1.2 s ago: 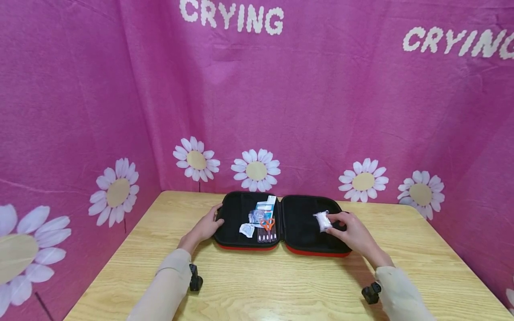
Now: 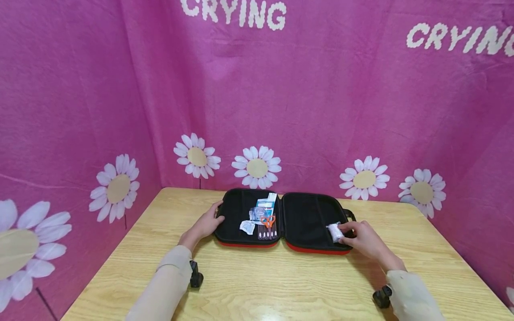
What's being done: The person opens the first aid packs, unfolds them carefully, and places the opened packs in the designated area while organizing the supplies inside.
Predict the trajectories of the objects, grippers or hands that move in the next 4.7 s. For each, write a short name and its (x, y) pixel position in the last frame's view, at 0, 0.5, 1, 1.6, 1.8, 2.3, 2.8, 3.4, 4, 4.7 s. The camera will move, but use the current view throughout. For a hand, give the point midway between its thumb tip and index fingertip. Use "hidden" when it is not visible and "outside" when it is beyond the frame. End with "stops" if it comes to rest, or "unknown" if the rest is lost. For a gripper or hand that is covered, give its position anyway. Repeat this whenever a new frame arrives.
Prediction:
wrapped white gauze roll: (335, 232) (332, 233) (330, 232) (327, 232) (327, 233) (326, 234) (323, 235) (321, 235) (312, 236) (305, 237)
right hand: (338, 230) (333, 231) (328, 234) (327, 232) (327, 232) (327, 232) (328, 230) (331, 230) (328, 220) (323, 217)

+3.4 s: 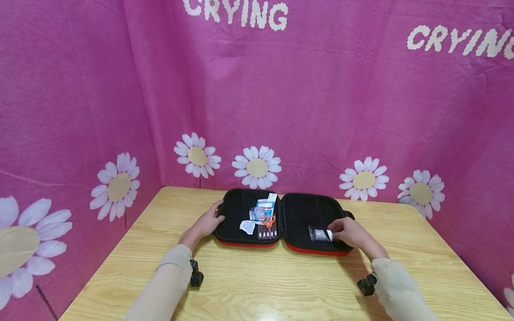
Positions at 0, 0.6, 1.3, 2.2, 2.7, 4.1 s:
wrapped white gauze roll: (320, 235) (311, 236) (305, 236) stops
right hand: (331, 230) (328, 220) (323, 218) (299, 209) (285, 208) (273, 219)

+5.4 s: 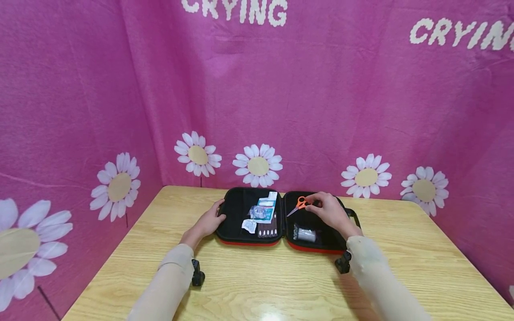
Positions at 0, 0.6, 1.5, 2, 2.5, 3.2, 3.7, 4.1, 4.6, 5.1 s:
orange-handled scissors: (299, 206) (329, 209) (333, 219) (318, 225) (320, 228) (312, 226) stops
right hand: (306, 202) (335, 206) (339, 216) (326, 222) (329, 221) (326, 214) (318, 207) (307, 202) (290, 200) (279, 202)

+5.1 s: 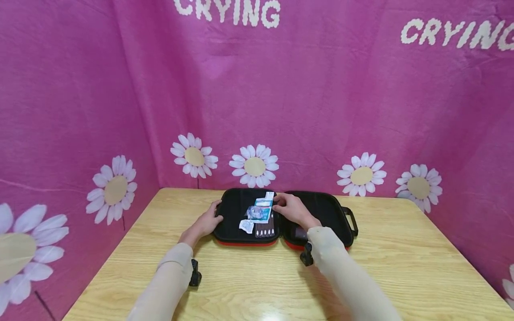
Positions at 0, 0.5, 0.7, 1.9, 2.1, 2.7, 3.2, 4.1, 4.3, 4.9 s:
wrapped small tape roll: (255, 212) (255, 212) (255, 211) (258, 209) (261, 206) (279, 205) (302, 203) (326, 212) stops
right hand: (276, 201) (264, 206) (261, 206) (264, 207) (267, 206) (287, 202) (310, 201) (332, 208) (331, 209) (325, 210)

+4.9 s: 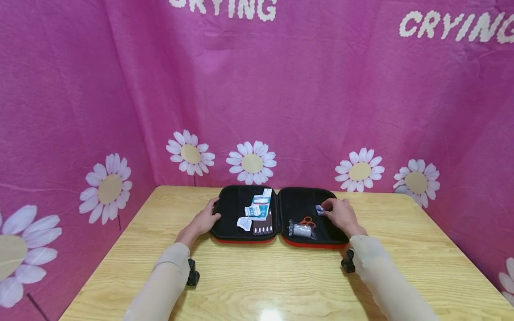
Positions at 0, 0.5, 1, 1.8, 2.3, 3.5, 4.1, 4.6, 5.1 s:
wrapped small tape roll: (320, 210) (311, 210) (307, 212) (298, 211) stops
right hand: (323, 207) (318, 205) (318, 202) (318, 198) (311, 195) (276, 195) (271, 198) (266, 200) (263, 203)

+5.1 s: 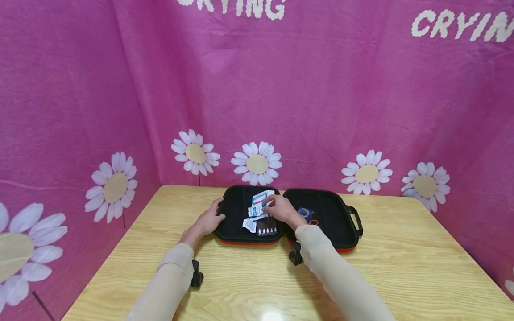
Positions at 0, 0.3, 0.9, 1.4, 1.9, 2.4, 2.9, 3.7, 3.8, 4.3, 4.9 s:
teal and white wipe packets: (260, 203) (261, 199) (276, 189) (292, 186) (314, 186) (328, 190) (335, 197) (332, 209) (329, 210) (319, 209) (318, 207)
right hand: (267, 204) (269, 200) (286, 190) (301, 189) (323, 188) (337, 190) (345, 195) (340, 205) (338, 205) (330, 206) (331, 212)

